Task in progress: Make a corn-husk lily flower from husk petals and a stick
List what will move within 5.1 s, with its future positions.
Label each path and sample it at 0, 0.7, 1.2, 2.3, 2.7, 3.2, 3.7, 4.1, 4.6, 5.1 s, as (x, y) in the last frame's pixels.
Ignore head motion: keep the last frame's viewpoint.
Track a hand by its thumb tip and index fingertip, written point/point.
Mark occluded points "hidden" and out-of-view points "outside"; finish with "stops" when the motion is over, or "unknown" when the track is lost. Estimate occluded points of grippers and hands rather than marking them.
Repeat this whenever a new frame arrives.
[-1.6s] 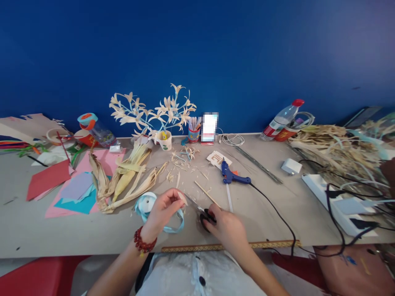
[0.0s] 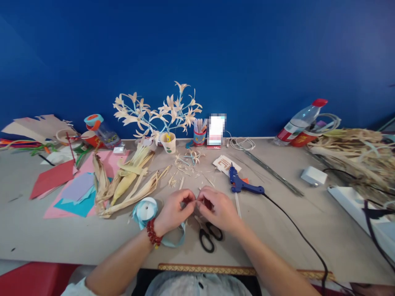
left hand: (195, 203)/(195, 206) (191, 201)/(193, 205) (191, 199)/(193, 201) (187, 196)/(189, 200) (191, 199)/(193, 204) (190, 200)/(190, 205) stops
right hand: (200, 204)/(201, 205) (199, 203)/(199, 205) (199, 201)/(200, 204) (201, 200)/(201, 202) (199, 202)/(199, 202) (206, 198)/(205, 198) (205, 199)/(203, 198) (205, 198)/(205, 200) (204, 198)/(204, 199) (202, 205)/(194, 201)

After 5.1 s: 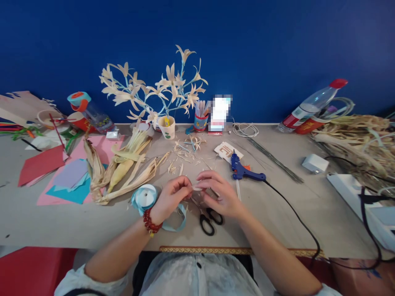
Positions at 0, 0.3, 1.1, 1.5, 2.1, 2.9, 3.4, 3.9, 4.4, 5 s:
black-handled scissors: (204, 215) (204, 215) (204, 215) (204, 215) (204, 215) (204, 215) (203, 212) (210, 210) (203, 207) (200, 207)
small corn-husk petal: (196, 188) (196, 191) (199, 191) (200, 195) (201, 195) (194, 180) (189, 178) (180, 173) (184, 180) (186, 181)
left hand: (192, 187)/(191, 192) (193, 187)/(194, 191) (197, 188)/(196, 194) (200, 193)/(196, 195) (202, 195)/(198, 196) (193, 181)/(191, 184) (189, 179)/(187, 181) (180, 175)/(179, 180) (183, 181)/(183, 186) (184, 184)/(183, 187)
right hand: (204, 193)/(196, 189) (202, 189)/(202, 191) (202, 186)/(206, 189) (204, 185)/(207, 189) (202, 187)/(205, 191) (203, 181)/(206, 186) (213, 226)/(214, 218) (216, 218)/(217, 216) (195, 219)/(206, 216) (194, 215)/(204, 215)

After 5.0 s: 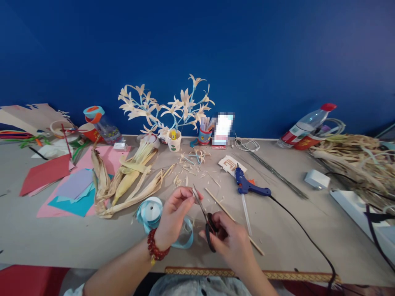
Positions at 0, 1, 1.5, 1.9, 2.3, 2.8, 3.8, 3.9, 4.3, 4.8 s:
black-handled scissors: (208, 222) (209, 222) (210, 222) (212, 223) (222, 232) (216, 236) (215, 241) (215, 239) (218, 251) (218, 251)
small corn-husk petal: (195, 194) (195, 194) (194, 194) (195, 194) (190, 186) hidden hidden hidden hidden hidden
thin corn-husk offcut: (200, 183) (200, 183) (200, 183) (200, 183) (200, 183) (200, 183) (195, 201) (194, 202) (218, 239) (217, 228)
left hand: (194, 197)/(192, 200) (193, 197)/(192, 200) (194, 197)/(192, 200) (194, 197)/(192, 200) (190, 188)/(190, 192) (193, 166)/(193, 170) (184, 196)/(183, 200) (184, 196)/(182, 200) (194, 217)/(196, 219) (193, 211)/(197, 215)
right hand: (202, 232)/(212, 231) (203, 229)/(215, 232) (205, 229)/(217, 233) (207, 228)/(221, 234) (221, 242)/(225, 234) (222, 245)/(221, 238) (223, 246)/(223, 240) (223, 246)/(222, 238) (212, 223)/(212, 210) (222, 227)/(215, 230)

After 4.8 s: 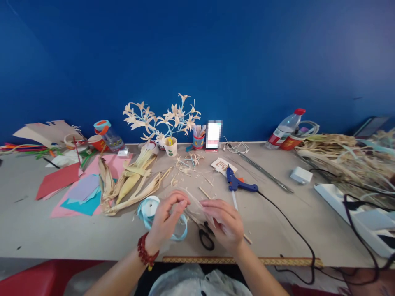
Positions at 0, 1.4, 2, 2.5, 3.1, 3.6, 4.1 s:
thin corn-husk offcut: (195, 201) (166, 202) stops
long dried corn husk: (140, 195) (143, 188) (147, 188) stops
left hand: (184, 201)/(188, 204) (134, 197)/(135, 199) (140, 192)/(141, 192) (139, 181)/(136, 186) (196, 209)/(191, 222) (197, 214)/(193, 219) (195, 217)/(193, 223)
right hand: (208, 212)/(200, 212) (209, 230)/(203, 229) (201, 229)/(195, 229) (208, 230)/(202, 229) (195, 218)/(199, 227) (198, 217)/(201, 225) (200, 220)/(201, 226)

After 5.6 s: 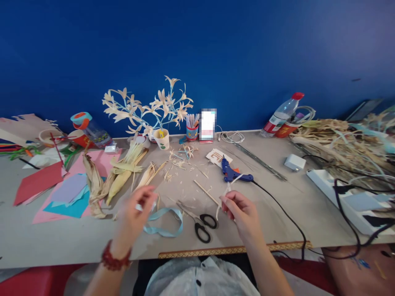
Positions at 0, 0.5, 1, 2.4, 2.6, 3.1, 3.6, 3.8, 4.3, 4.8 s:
wooden stick: (217, 203) (217, 203) (215, 201) (198, 212) (201, 214) (201, 215) (204, 217) (211, 217) (206, 214) (197, 210)
long pale corn-husk strip: (225, 192) (213, 191) (206, 187) (206, 206) (206, 207) (205, 208) (202, 220) (205, 217) (208, 210) (208, 210)
left hand: (156, 196)/(155, 189) (204, 213)/(204, 223) (194, 206)/(196, 216) (196, 217)/(196, 225) (196, 219)/(195, 227) (196, 222)/(197, 223) (193, 222)/(193, 227) (192, 220)/(192, 225) (193, 219)/(194, 224) (197, 218)/(200, 216)
right hand: (220, 196)/(223, 204) (217, 197)/(218, 205) (220, 203)/(219, 206) (199, 212)/(203, 236) (200, 211)/(205, 238) (200, 213)/(206, 239) (204, 212)/(211, 241) (207, 209)/(213, 238) (201, 213)/(201, 230) (197, 218)/(205, 238)

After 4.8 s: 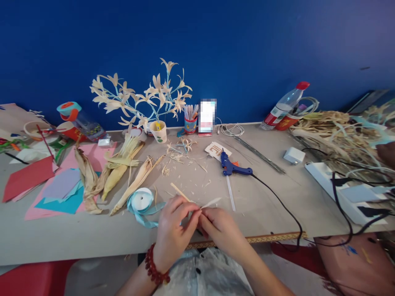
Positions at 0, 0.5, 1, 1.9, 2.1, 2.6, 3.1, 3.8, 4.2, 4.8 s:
wooden stick: (196, 206) (197, 213) (199, 213) (204, 218) (213, 220) (234, 217) (200, 217) (220, 221) (208, 214) (201, 216)
long pale corn-husk strip: (207, 205) (198, 211) (208, 208) (202, 213) (204, 215) (210, 211) (200, 206) (209, 217) (207, 205) (210, 206)
left hand: (196, 213)/(199, 211) (186, 207)/(187, 203) (193, 212)/(194, 219) (193, 216)/(192, 222) (193, 215)/(192, 222) (189, 213)/(188, 218) (195, 214)/(196, 219) (195, 215)/(194, 221) (197, 216)/(198, 218) (195, 216)/(196, 222)
right hand: (195, 213)/(204, 232) (195, 211)/(197, 236) (195, 214)/(199, 233) (201, 212)/(211, 239) (207, 210)/(219, 237) (229, 203)/(242, 232) (198, 215)/(206, 240) (218, 210)/(229, 237) (205, 210)/(211, 236) (199, 216)/(208, 238)

